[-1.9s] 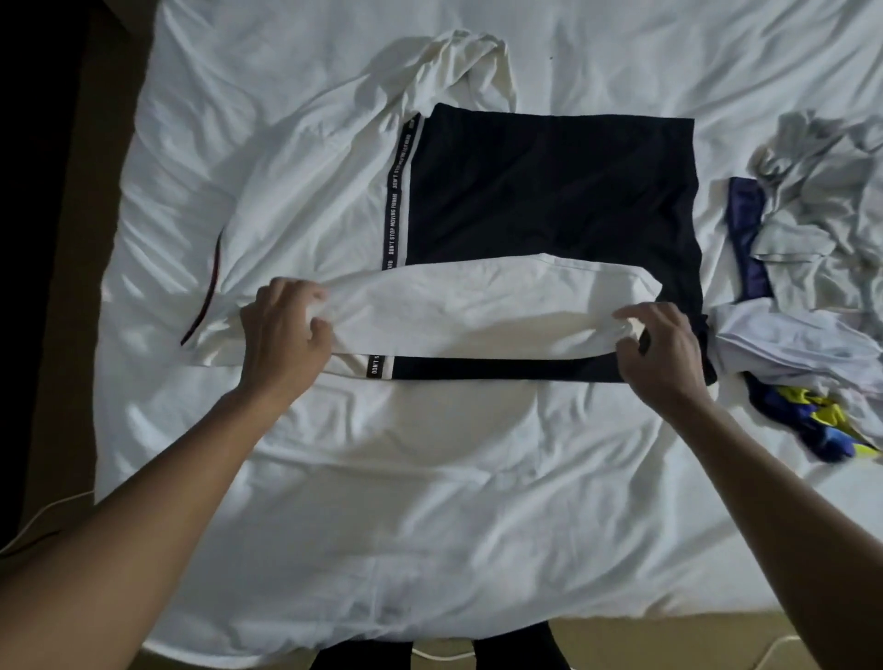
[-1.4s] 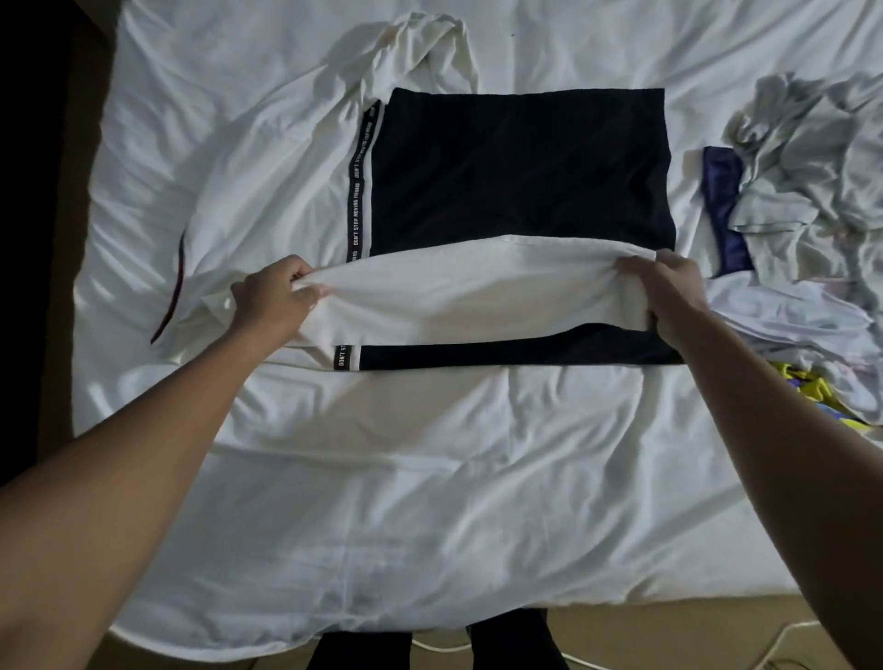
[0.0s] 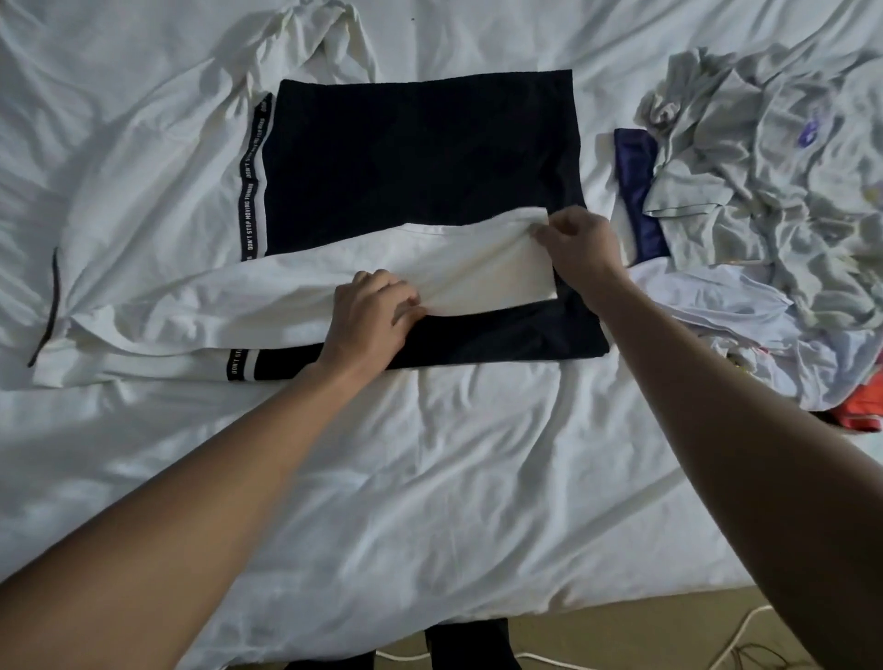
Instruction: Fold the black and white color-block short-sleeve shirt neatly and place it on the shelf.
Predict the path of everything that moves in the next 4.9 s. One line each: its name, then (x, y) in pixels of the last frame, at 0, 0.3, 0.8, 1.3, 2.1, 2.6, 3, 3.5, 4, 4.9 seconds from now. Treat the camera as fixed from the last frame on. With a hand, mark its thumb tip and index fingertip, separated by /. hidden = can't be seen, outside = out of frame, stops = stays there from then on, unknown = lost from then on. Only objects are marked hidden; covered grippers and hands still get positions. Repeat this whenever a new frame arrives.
black and white color-block shirt: (324, 242) (320, 237) (321, 228) (324, 227) (314, 238) (306, 245) (303, 249) (277, 251) (258, 251) (287, 248)
left hand: (419, 310)/(412, 304) (416, 340)/(409, 338) (422, 260)/(406, 258) (355, 274)/(332, 262) (344, 358)/(334, 317) (134, 349)/(110, 318) (71, 375)/(64, 370) (70, 395)/(61, 379) (28, 397)/(37, 348) (204, 367)/(212, 344)
right hand: (536, 226)/(542, 234) (555, 263)/(560, 267) (564, 243)/(566, 240) (591, 291)/(605, 269) (533, 256)/(555, 243) (325, 341)/(317, 313) (259, 348)/(237, 328) (246, 358)/(230, 334) (251, 344)/(232, 323) (426, 339)/(388, 290)

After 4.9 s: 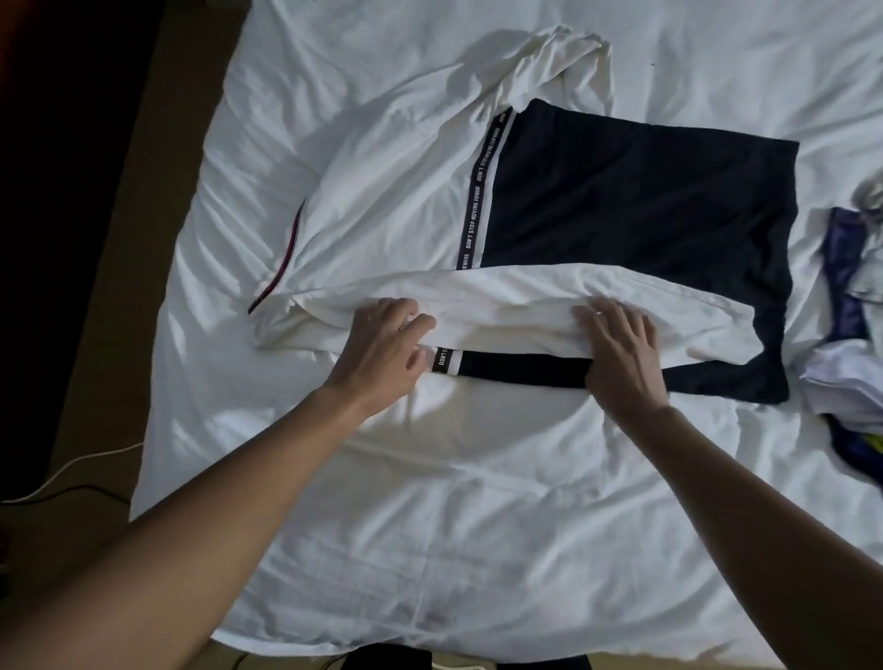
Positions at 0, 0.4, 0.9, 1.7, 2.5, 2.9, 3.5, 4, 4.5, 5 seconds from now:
black and white color-block shirt: (517, 256) (529, 252) (536, 250) (537, 246) (531, 258) (527, 281) (525, 284) (536, 285) (524, 291) (520, 292)
left hand: (410, 350)/(421, 330) (407, 323)/(410, 322) (520, 352)/(525, 318) (551, 247)/(559, 213) (529, 114)/(522, 121) (488, 250)/(499, 242) (466, 256)/(475, 256) (505, 286)/(524, 253) (538, 283)/(534, 240) (445, 172)/(447, 141)
right hand: (616, 368)/(589, 314) (754, 367)/(731, 324) (640, 373)/(635, 316) (698, 291)/(714, 238) (778, 173)/(751, 161) (751, 286)/(733, 265) (770, 322)/(747, 300) (756, 326)/(733, 294) (676, 276)/(693, 240) (616, 207)/(621, 164)

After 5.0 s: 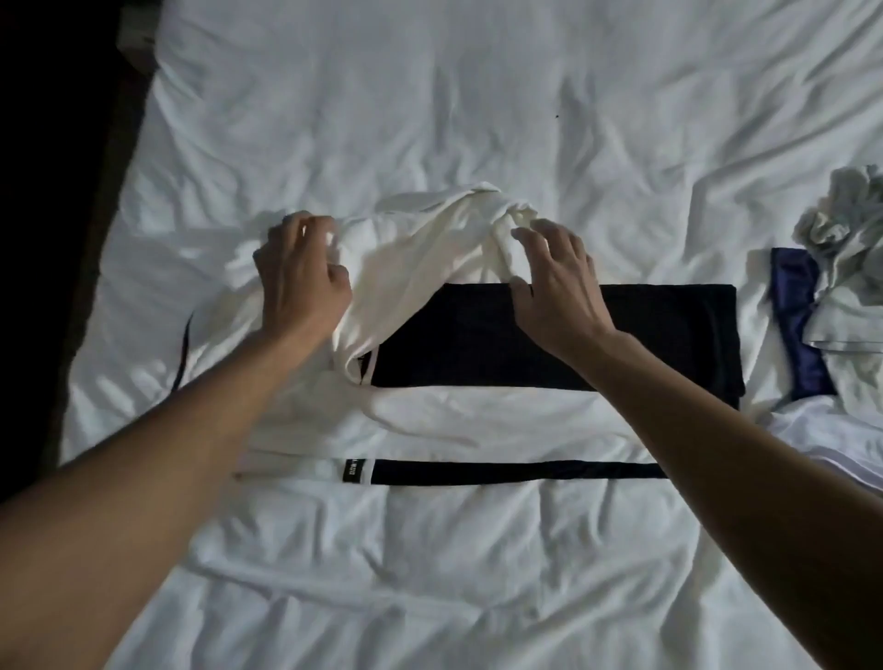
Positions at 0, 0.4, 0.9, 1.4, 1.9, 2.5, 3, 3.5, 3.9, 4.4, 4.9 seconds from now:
black and white color-block shirt: (435, 380) (427, 381) (409, 390) (393, 397) (425, 391) (413, 386) (412, 388) (429, 383) (431, 384) (432, 379) (435, 378)
left hand: (331, 269)/(331, 234) (282, 242)/(281, 236) (179, 391)/(208, 355) (192, 365)/(199, 366) (215, 313)/(185, 312) (241, 328)/(233, 307) (276, 334)/(277, 344) (297, 331)/(297, 329) (396, 327)/(394, 328) (383, 299)/(381, 296) (444, 370)/(457, 366)
right hand: (521, 282)/(521, 235) (447, 223)/(450, 193) (447, 286)/(443, 285) (473, 282)/(480, 300) (417, 374)/(421, 341) (412, 351)/(420, 338) (515, 346)/(537, 357) (582, 358)/(598, 366) (591, 374)/(602, 369) (679, 345)/(684, 335) (676, 316)/(685, 324)

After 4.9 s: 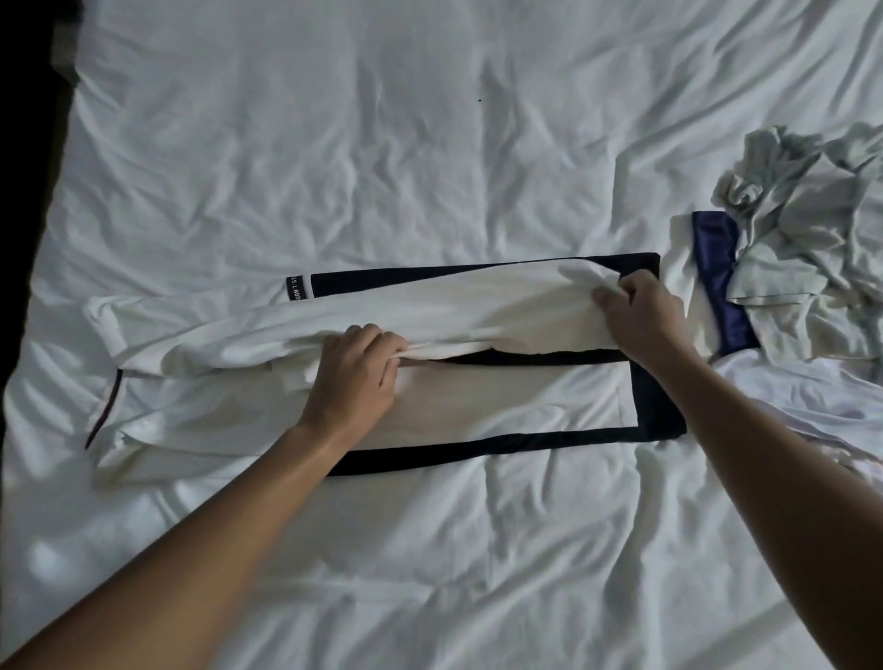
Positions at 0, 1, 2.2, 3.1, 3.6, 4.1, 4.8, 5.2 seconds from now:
black and white color-block shirt: (375, 366) (380, 371) (345, 373) (383, 369) (381, 369) (357, 377) (305, 387) (295, 389)
left hand: (383, 357)/(396, 352) (193, 362)/(189, 326) (241, 356)/(243, 316) (338, 376)/(341, 324) (640, 449)/(638, 433) (572, 433)/(560, 433) (350, 445)/(349, 453) (325, 455)/(324, 463)
right hand: (605, 286)/(617, 293) (295, 362)/(306, 314) (266, 326)/(281, 284) (602, 315)/(624, 272) (618, 290)/(637, 285) (545, 247)/(554, 234) (351, 281)/(348, 265) (351, 259)/(352, 260)

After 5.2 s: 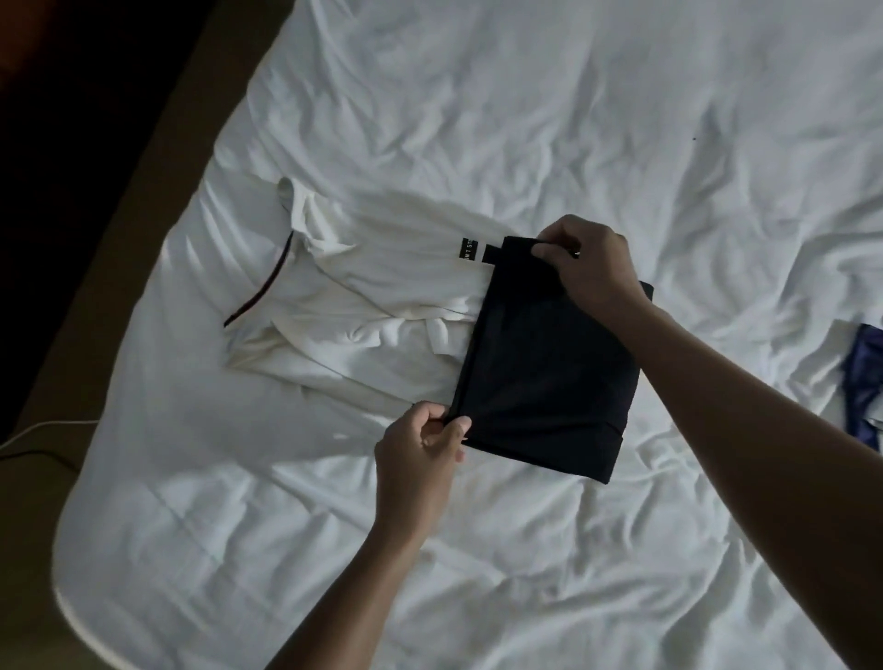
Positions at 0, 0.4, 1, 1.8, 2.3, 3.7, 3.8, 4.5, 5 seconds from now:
black and white color-block shirt: (448, 345) (447, 346) (452, 346) (452, 343) (424, 333) (309, 270) (304, 243) (372, 403) (388, 399)
left hand: (460, 417)/(457, 424) (429, 411)/(426, 410) (465, 416)/(467, 396) (606, 495)/(588, 453) (516, 438)/(514, 410) (199, 282)/(203, 290) (175, 227)/(180, 239) (309, 551)/(335, 533) (319, 357)/(299, 336)
right hand: (543, 245)/(542, 246) (505, 260)/(511, 237) (542, 282)/(548, 246) (617, 287)/(629, 286) (566, 222)/(565, 217) (313, 167)/(321, 159) (338, 130)/(341, 114) (515, 448)/(472, 441) (476, 446)/(482, 451)

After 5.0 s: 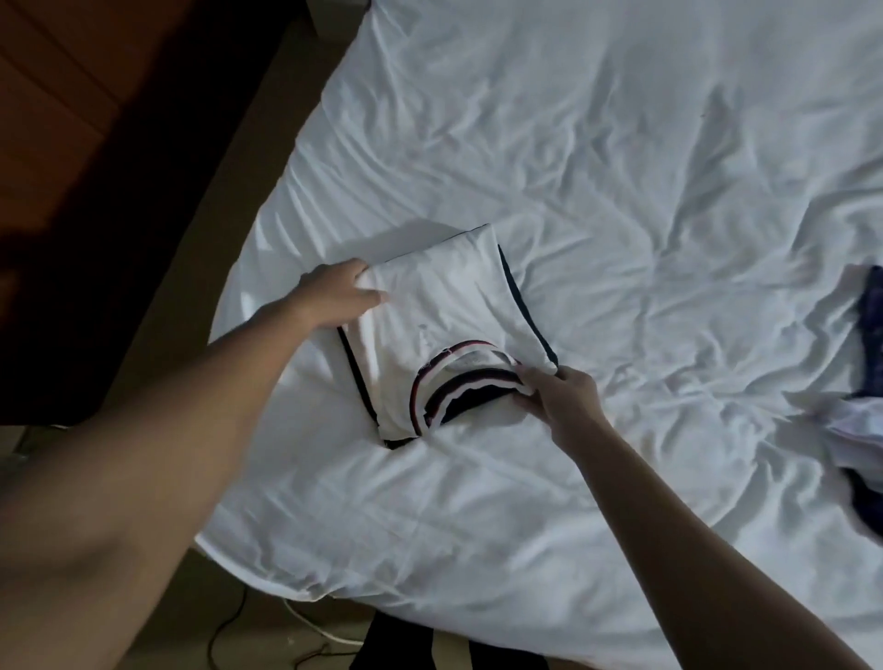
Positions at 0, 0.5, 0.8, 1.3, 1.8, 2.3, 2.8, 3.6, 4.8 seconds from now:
black and white color-block shirt: (441, 332) (552, 354) (556, 364) (579, 389) (576, 415) stops
left hand: (385, 293)/(367, 281) (556, 469)/(542, 481) (491, 385)/(471, 387) (487, 386)/(454, 396) (486, 395)/(476, 409) (506, 332)/(499, 349) (498, 333)/(489, 345) (501, 401)/(498, 356) (492, 404)/(508, 357)
right hand: (518, 371)/(523, 378) (603, 263)/(597, 247) (634, 375)/(652, 360) (646, 461)/(652, 458) (673, 452)/(672, 474) (673, 377)/(658, 401) (687, 362)/(682, 381) (640, 414)/(676, 376) (662, 453)/(665, 409)

